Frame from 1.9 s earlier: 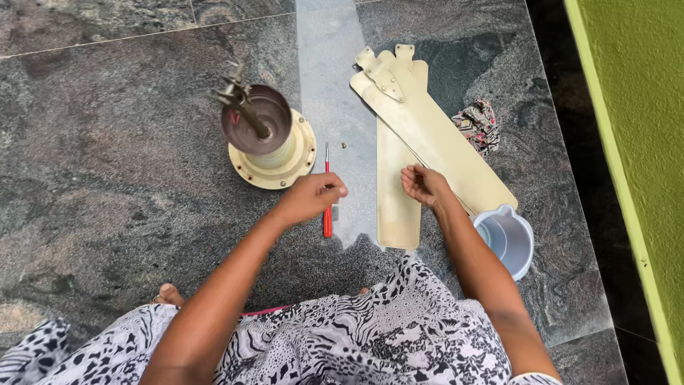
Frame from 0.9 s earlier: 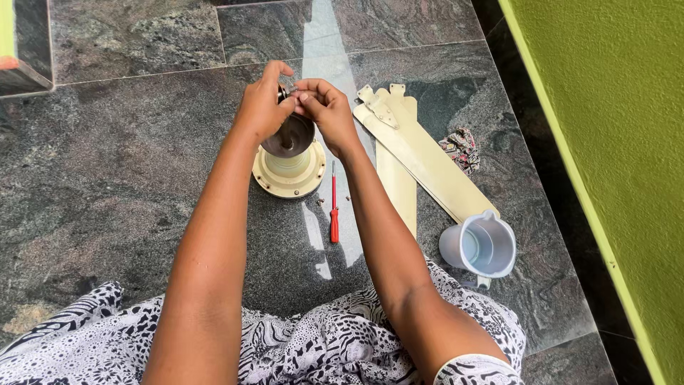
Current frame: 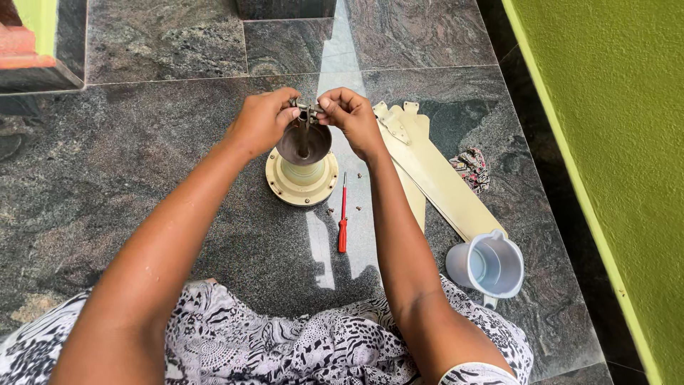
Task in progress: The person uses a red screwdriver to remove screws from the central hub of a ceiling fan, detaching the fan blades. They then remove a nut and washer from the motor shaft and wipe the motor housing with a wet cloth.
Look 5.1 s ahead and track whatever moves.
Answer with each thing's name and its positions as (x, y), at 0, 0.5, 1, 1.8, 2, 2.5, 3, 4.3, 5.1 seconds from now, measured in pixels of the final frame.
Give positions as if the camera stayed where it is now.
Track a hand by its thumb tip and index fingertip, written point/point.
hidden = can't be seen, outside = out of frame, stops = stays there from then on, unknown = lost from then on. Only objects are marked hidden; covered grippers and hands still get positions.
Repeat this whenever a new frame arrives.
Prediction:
left hand: (297, 113)/(297, 95) (303, 130)/(304, 107) (301, 118)/(303, 102) (305, 117)/(303, 100) (306, 115)/(302, 100) (311, 115)/(306, 100) (316, 122)/(311, 103) (315, 133)/(319, 121) (313, 125)/(316, 119)
right hand: (323, 101)/(320, 103) (322, 110)/(315, 111) (314, 122)/(316, 115) (316, 118)/(318, 122) (315, 113)/(318, 120) (316, 117)/(320, 104) (321, 115)/(324, 107) (318, 130)/(317, 121) (324, 122)/(316, 112)

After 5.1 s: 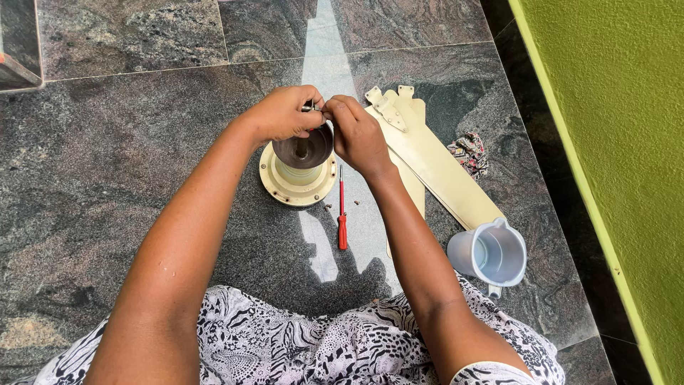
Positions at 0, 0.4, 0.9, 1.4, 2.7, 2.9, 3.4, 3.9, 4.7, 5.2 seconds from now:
long metal bolt: (313, 108) (314, 107) (315, 110) (326, 118) (312, 107) (313, 105) stops
left hand: (322, 121)/(324, 113) (325, 118)/(322, 109) (319, 123)/(316, 97) (326, 134)/(343, 87) (315, 124)/(316, 78) (317, 121)/(310, 103) (316, 121)/(309, 101) (313, 115)/(305, 97) stops
right hand: (335, 118)/(329, 107) (331, 104)/(329, 104) (333, 107)/(325, 107) (335, 114)/(336, 115) (321, 113)/(321, 101) (323, 112)/(324, 102) (321, 111)/(324, 94) (325, 118)/(336, 80) (331, 104)/(333, 88) (328, 108)/(326, 99)

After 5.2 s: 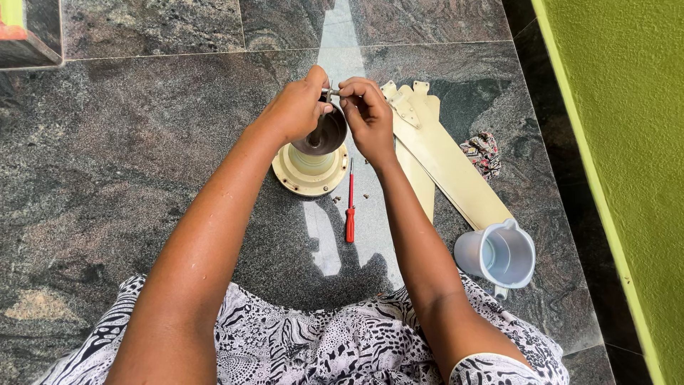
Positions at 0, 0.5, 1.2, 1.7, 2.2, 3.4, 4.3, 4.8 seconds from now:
small metal nut: (341, 92) (343, 90) (343, 93) (345, 93) (345, 93) (347, 92) (371, 191) hidden
left hand: (327, 105)/(319, 86) (326, 105)/(319, 86) (327, 105)/(319, 86) (328, 107)/(319, 88) (326, 106)/(319, 88) (327, 105)/(319, 87) (329, 112)/(318, 76) (318, 91)/(319, 77)
right hand: (343, 99)/(342, 90) (341, 103)/(345, 82) (361, 79)/(338, 89) (345, 101)/(347, 87) (354, 83)/(335, 88) (341, 101)/(342, 87) (365, 195)/(373, 189) (352, 99)/(351, 85)

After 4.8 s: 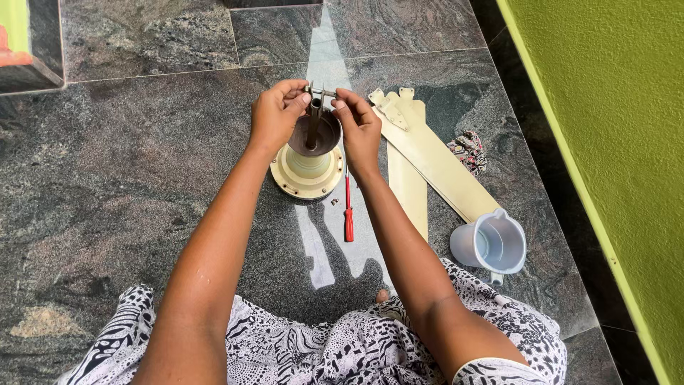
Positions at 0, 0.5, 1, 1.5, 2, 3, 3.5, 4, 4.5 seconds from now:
long metal bolt: (322, 92) (237, 79) (231, 119) (226, 149) stops
left hand: (307, 96)/(306, 83) (238, 81)/(241, 83) (251, 180)/(251, 174) (267, 120)/(270, 118) (316, 118)/(307, 114) (313, 107)/(308, 100) (318, 108)/(313, 103) (324, 111)/(317, 106) (326, 111)/(326, 104)
right hand: (339, 102)/(337, 89) (322, 113)/(333, 89) (324, 109)/(324, 104) (332, 109)/(321, 107) (330, 119)/(323, 114) (324, 120)/(325, 112) (328, 119)/(330, 117) (335, 122)/(337, 122) (338, 128)/(342, 122)

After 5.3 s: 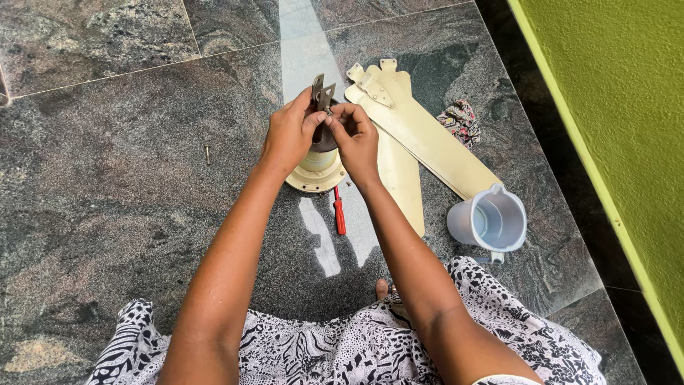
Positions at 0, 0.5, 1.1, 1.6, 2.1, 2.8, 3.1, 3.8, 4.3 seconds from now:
left hand: (322, 111)/(318, 87) (330, 115)/(313, 83) (320, 122)/(302, 107) (316, 122)/(313, 119) (307, 117)/(312, 116) (305, 117)/(314, 123) (312, 124)/(313, 114) (314, 113)/(316, 108) (312, 116)/(313, 116)
right hand: (329, 119)/(332, 111) (331, 117)/(332, 109) (332, 120)/(327, 115) (337, 104)/(335, 88) (321, 101)/(323, 71) (321, 119)/(320, 73) (321, 115)/(322, 78) (323, 117)/(326, 82) (318, 118)/(326, 90)

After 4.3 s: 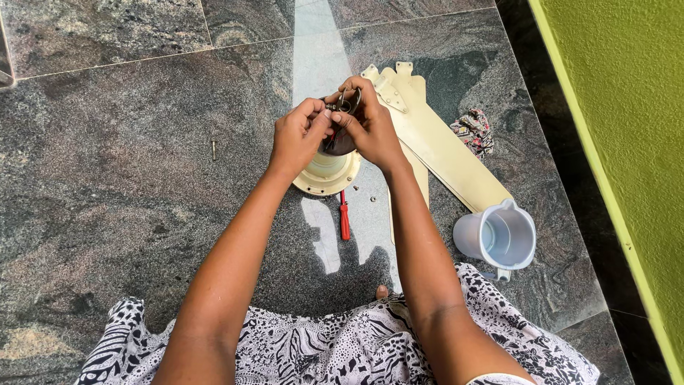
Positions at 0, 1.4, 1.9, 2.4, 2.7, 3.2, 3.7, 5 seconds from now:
left hand: (326, 112)/(327, 112) (325, 109)/(320, 82) (329, 114)/(320, 89) (339, 135)/(335, 136) (319, 124)/(323, 131) (329, 132)/(328, 137) (313, 116)/(312, 118) (327, 113)/(328, 95)
right hand: (333, 115)/(343, 87) (332, 114)/(343, 88) (336, 113)/(344, 85) (336, 109)/(347, 84) (334, 110)/(346, 87) (335, 104)/(346, 78) (343, 108)/(346, 90) (349, 107)/(348, 73)

